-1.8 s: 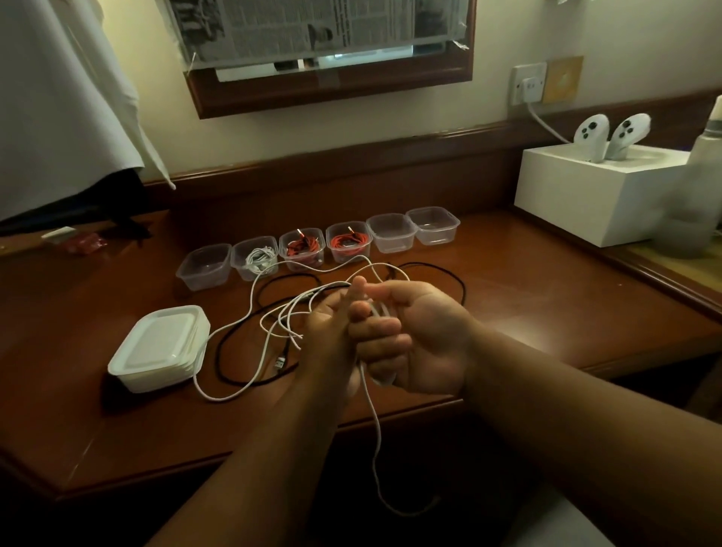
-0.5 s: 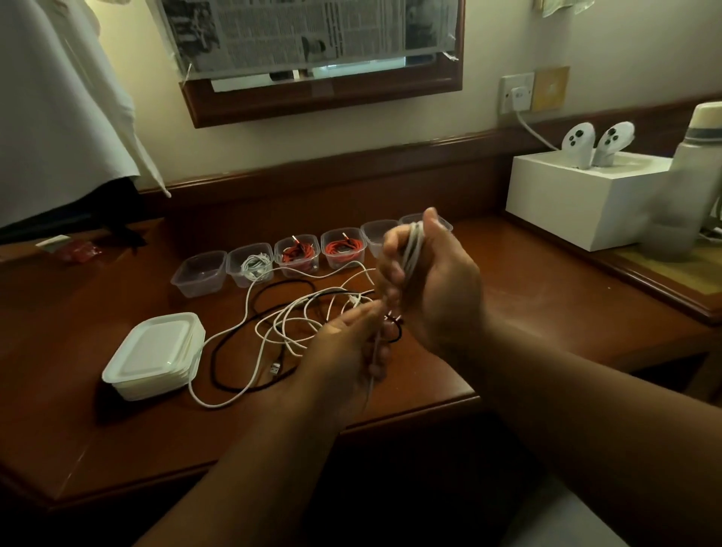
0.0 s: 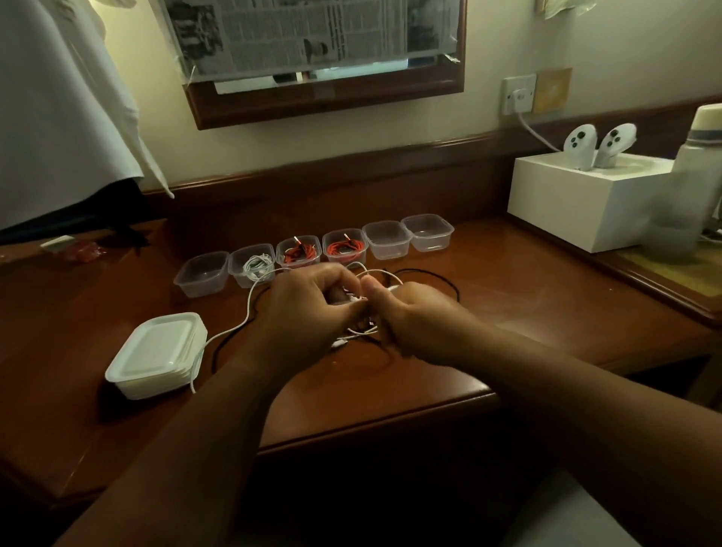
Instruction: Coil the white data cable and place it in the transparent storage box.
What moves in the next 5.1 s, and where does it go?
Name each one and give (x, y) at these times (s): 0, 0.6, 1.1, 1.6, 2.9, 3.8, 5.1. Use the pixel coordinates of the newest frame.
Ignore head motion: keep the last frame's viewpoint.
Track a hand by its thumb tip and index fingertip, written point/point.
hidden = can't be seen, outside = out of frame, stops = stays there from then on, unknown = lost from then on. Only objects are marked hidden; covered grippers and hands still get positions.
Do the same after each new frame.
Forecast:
white data cable: (375, 302) (389, 313) (389, 331) (384, 311) (373, 264) (366, 270) (378, 266)
left hand: (372, 303)/(367, 294) (377, 288)/(373, 322) (388, 297)/(377, 328) (378, 277)/(370, 310) (356, 248)/(361, 244) (363, 265)/(364, 244) (365, 268)/(369, 268)
right hand: (362, 273)/(378, 330) (363, 254)/(396, 334) (372, 280)/(401, 335) (371, 264)/(369, 300) (373, 237)/(379, 255) (365, 252)/(369, 265) (376, 245)/(380, 263)

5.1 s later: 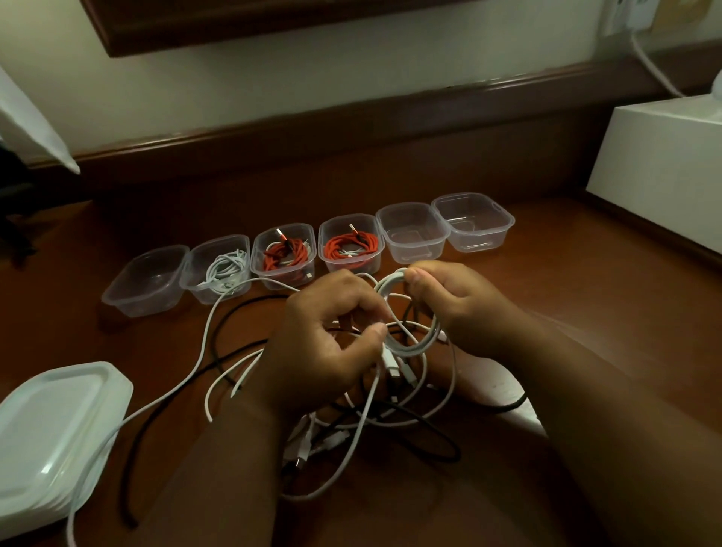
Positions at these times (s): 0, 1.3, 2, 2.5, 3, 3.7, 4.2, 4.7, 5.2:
white data cable: (406, 312) (406, 278) (388, 276) (395, 278) (399, 280) (394, 282) (399, 285) (400, 268) (396, 270)
left hand: (382, 319)/(389, 318) (370, 287)/(369, 290) (370, 281)/(390, 283) (382, 299)/(394, 274) (379, 294)/(393, 265) (390, 300)/(401, 283) (393, 300)/(403, 272) (384, 290)/(372, 267) (379, 292)/(377, 261)
right hand: (402, 270)/(408, 302) (428, 240)/(422, 278) (415, 252)/(405, 282) (414, 253)/(402, 284) (408, 255)/(397, 287) (403, 261)/(385, 298) (402, 262)/(382, 295) (419, 250)/(415, 285) (417, 252)/(403, 284)

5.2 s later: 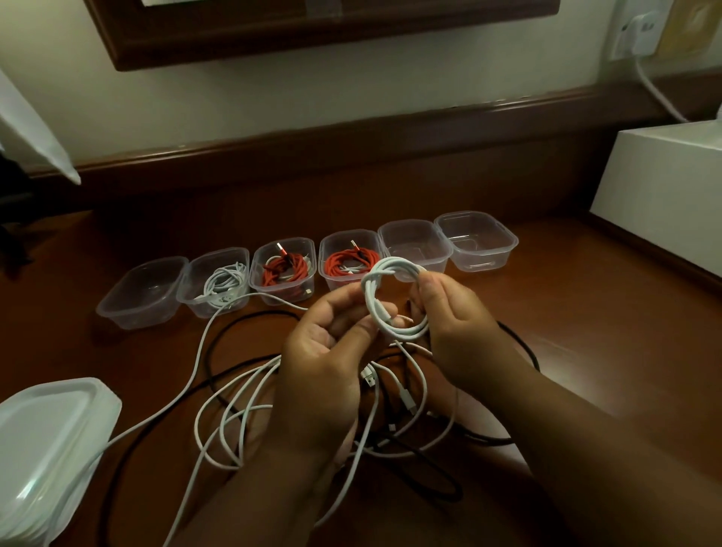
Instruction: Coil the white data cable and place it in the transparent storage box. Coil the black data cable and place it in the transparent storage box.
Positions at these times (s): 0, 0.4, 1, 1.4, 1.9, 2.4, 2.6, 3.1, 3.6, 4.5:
white data cable: (397, 298) (393, 301) (391, 304) (388, 307) (372, 308) (413, 280) (427, 235) (412, 239) (412, 251) (412, 251)
black data cable: (487, 440) (487, 440) (487, 440) (487, 440) (487, 440) (487, 440) (487, 440) (487, 440) (487, 440) (514, 373)
left hand: (378, 316)/(377, 283) (363, 317)/(385, 292) (347, 307)/(387, 317) (377, 297)/(383, 322) (348, 301)/(353, 309) (396, 268)/(392, 264) (379, 220)/(389, 230) (404, 258)/(409, 247) (407, 254)/(407, 243) (317, 433)/(313, 456)
right hand: (418, 275)/(404, 307) (417, 274)/(403, 304) (415, 269)/(405, 306) (412, 275)/(400, 304) (389, 289)/(386, 313) (427, 275)/(426, 289) (446, 233)/(446, 235) (421, 224)/(429, 230) (426, 216)/(416, 212) (438, 427)/(456, 385)

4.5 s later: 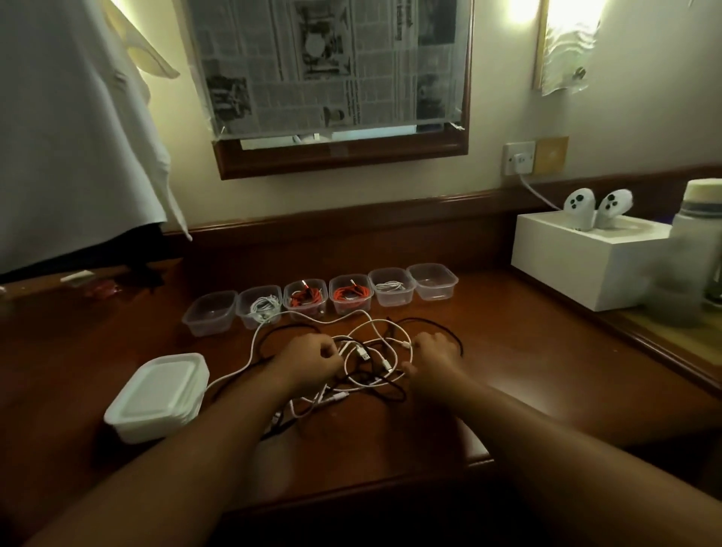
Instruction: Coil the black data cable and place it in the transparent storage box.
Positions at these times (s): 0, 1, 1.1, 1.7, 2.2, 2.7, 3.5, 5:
black data cable: (434, 333) (449, 324) (451, 355) (454, 283) (436, 283) (425, 318) (414, 310) (389, 364)
left hand: (338, 359)/(337, 367) (436, 357)/(435, 364) (419, 336)/(418, 350) (416, 338)/(415, 351) (410, 314)/(414, 327) (396, 295)/(405, 297) (389, 284)/(396, 295) (372, 303)/(374, 310)
right hand: (399, 364)/(410, 347) (475, 262)/(471, 282) (439, 290)/(453, 303) (479, 227)/(459, 240) (441, 275)/(442, 287) (424, 328)/(433, 324) (408, 317)/(421, 325) (413, 408)/(390, 404)

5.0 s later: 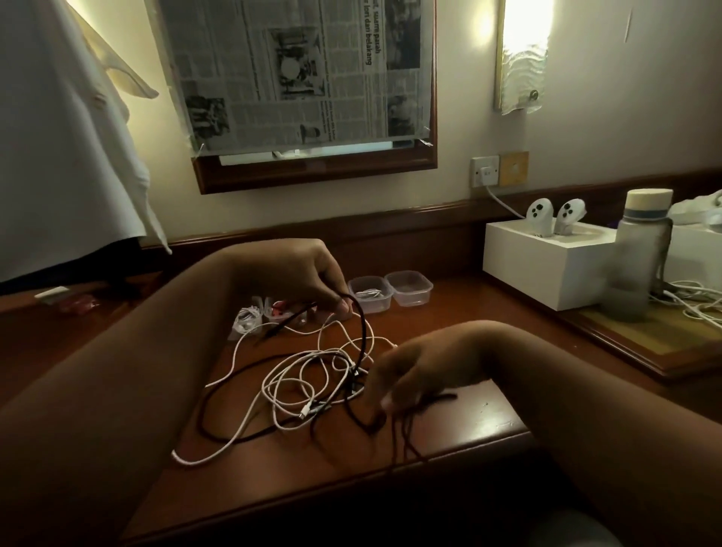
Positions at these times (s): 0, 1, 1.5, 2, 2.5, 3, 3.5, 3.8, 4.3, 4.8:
black data cable: (363, 361) (348, 368) (359, 340) (381, 339) (360, 331) (364, 354) (373, 342) (365, 358) (354, 361) (375, 347)
left hand: (346, 306)/(349, 311) (337, 295)/(356, 310) (360, 335)/(360, 359) (371, 354)/(390, 379) (349, 331)/(363, 341) (352, 340)/(347, 342) (368, 368)/(371, 365) (348, 331)/(355, 341) (360, 359)/(356, 361) (349, 331)/(374, 350)
right hand: (385, 400)/(365, 399) (337, 312)/(367, 332) (360, 306)/(368, 326) (382, 260)/(370, 280) (370, 280)/(367, 335) (365, 298)/(361, 370) (378, 279)/(360, 337) (387, 283)/(360, 376) (352, 330)/(369, 385) (381, 275)/(391, 356)

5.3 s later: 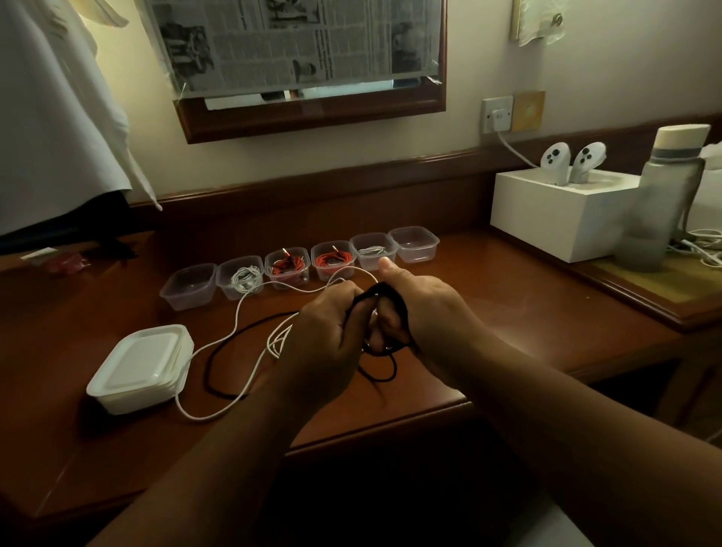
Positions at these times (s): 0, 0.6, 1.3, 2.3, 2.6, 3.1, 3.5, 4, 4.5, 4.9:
black data cable: (384, 316) (357, 295) (337, 263) (340, 273) (340, 270) (338, 269) (338, 274) (340, 269) (344, 257) (341, 253)
left hand: (368, 291)/(369, 318) (340, 272)/(364, 277) (323, 244)/(327, 262) (316, 257)/(323, 254) (320, 266)/(334, 261) (334, 261)/(346, 258) (340, 276)/(334, 260) (318, 264)/(324, 259) (307, 261)/(318, 266) (325, 262)/(336, 260)
right hand: (381, 259)/(391, 324) (378, 277)/(336, 272) (336, 235)/(330, 254) (341, 253)/(345, 269) (344, 250)/(341, 266) (342, 254)/(335, 266) (340, 258)/(340, 266) (343, 254)/(341, 263) (355, 241)/(350, 254) (355, 242)/(346, 259)

